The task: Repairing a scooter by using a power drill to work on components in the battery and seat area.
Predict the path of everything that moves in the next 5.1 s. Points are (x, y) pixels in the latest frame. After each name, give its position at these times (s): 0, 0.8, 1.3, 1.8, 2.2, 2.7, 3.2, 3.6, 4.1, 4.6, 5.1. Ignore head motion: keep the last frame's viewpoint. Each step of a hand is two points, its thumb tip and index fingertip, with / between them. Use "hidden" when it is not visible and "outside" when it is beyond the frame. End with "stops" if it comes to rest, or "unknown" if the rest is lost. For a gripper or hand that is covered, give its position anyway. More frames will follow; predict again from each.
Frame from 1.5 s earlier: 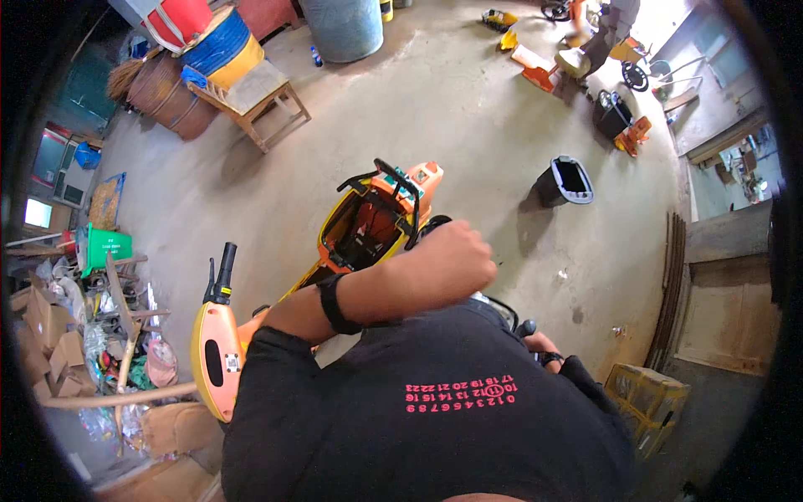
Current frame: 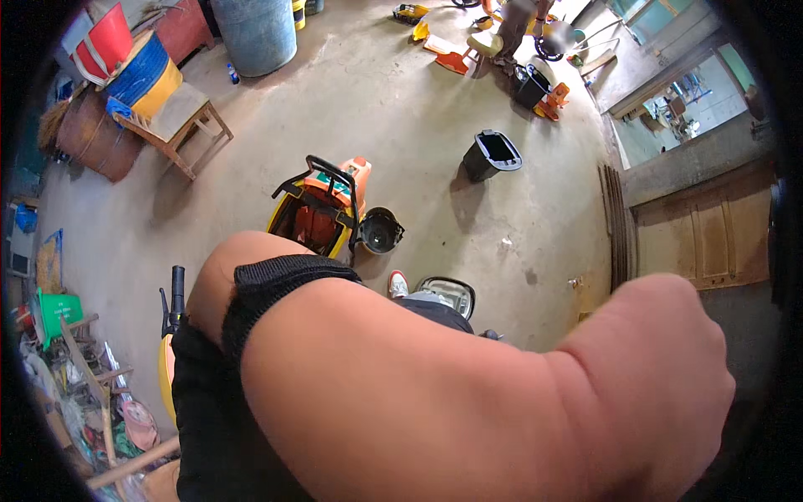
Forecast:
black power drill: (492, 335) (482, 338) (475, 283) (458, 259) (456, 243) (447, 260) (396, 265) (366, 257) (371, 252) (400, 256) (389, 264)
yellow scooter handlebar with black grips: (169, 358) (169, 358) (169, 358) (169, 358) (193, 447) (190, 468) (188, 444) (179, 465) (155, 436) (166, 365) (175, 335)
left hand: (449, 327)/(429, 331) (195, 293)/(197, 293) (185, 414)/(172, 426) (250, 459)/(228, 473) (261, 475)/(232, 486) (259, 475)/(232, 481) (265, 472)/(250, 477) (267, 474)/(239, 484) (272, 479)/(245, 488) (291, 480)/(265, 492) (304, 462)/(285, 476)
right hand: (464, 337)/(467, 344) (477, 356)/(470, 354) (477, 296)/(477, 297) (474, 263)/(468, 264) (472, 255)/(464, 258) (439, 273)/(438, 278) (400, 277)/(400, 275) (383, 260)/(383, 259) (389, 269)/(393, 268) (411, 263)/(412, 265) (393, 271)/(401, 268)

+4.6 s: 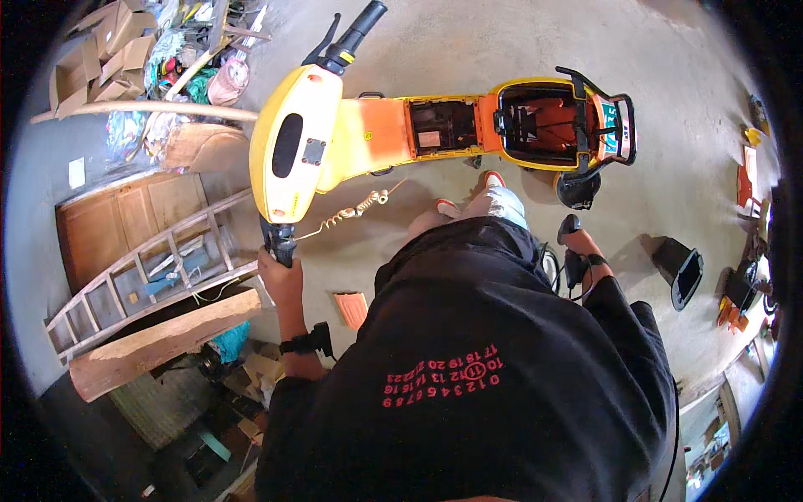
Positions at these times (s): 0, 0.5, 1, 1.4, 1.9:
black power drill: (570, 227) (558, 219) (549, 247) (539, 271) (539, 253)
yellow scooter handlebar with black grips: (296, 144) (303, 135) (329, 129) (343, 121) (297, 137)
left hand: (293, 259)/(264, 246) (321, 264)/(294, 256) (294, 264)/(283, 257) (284, 152)/(251, 127) (242, 152)/(239, 141)
right hand: (567, 243)/(565, 244) (552, 228)/(558, 233) (538, 252)/(540, 258) (529, 270)/(531, 277) (528, 258)/(528, 262)

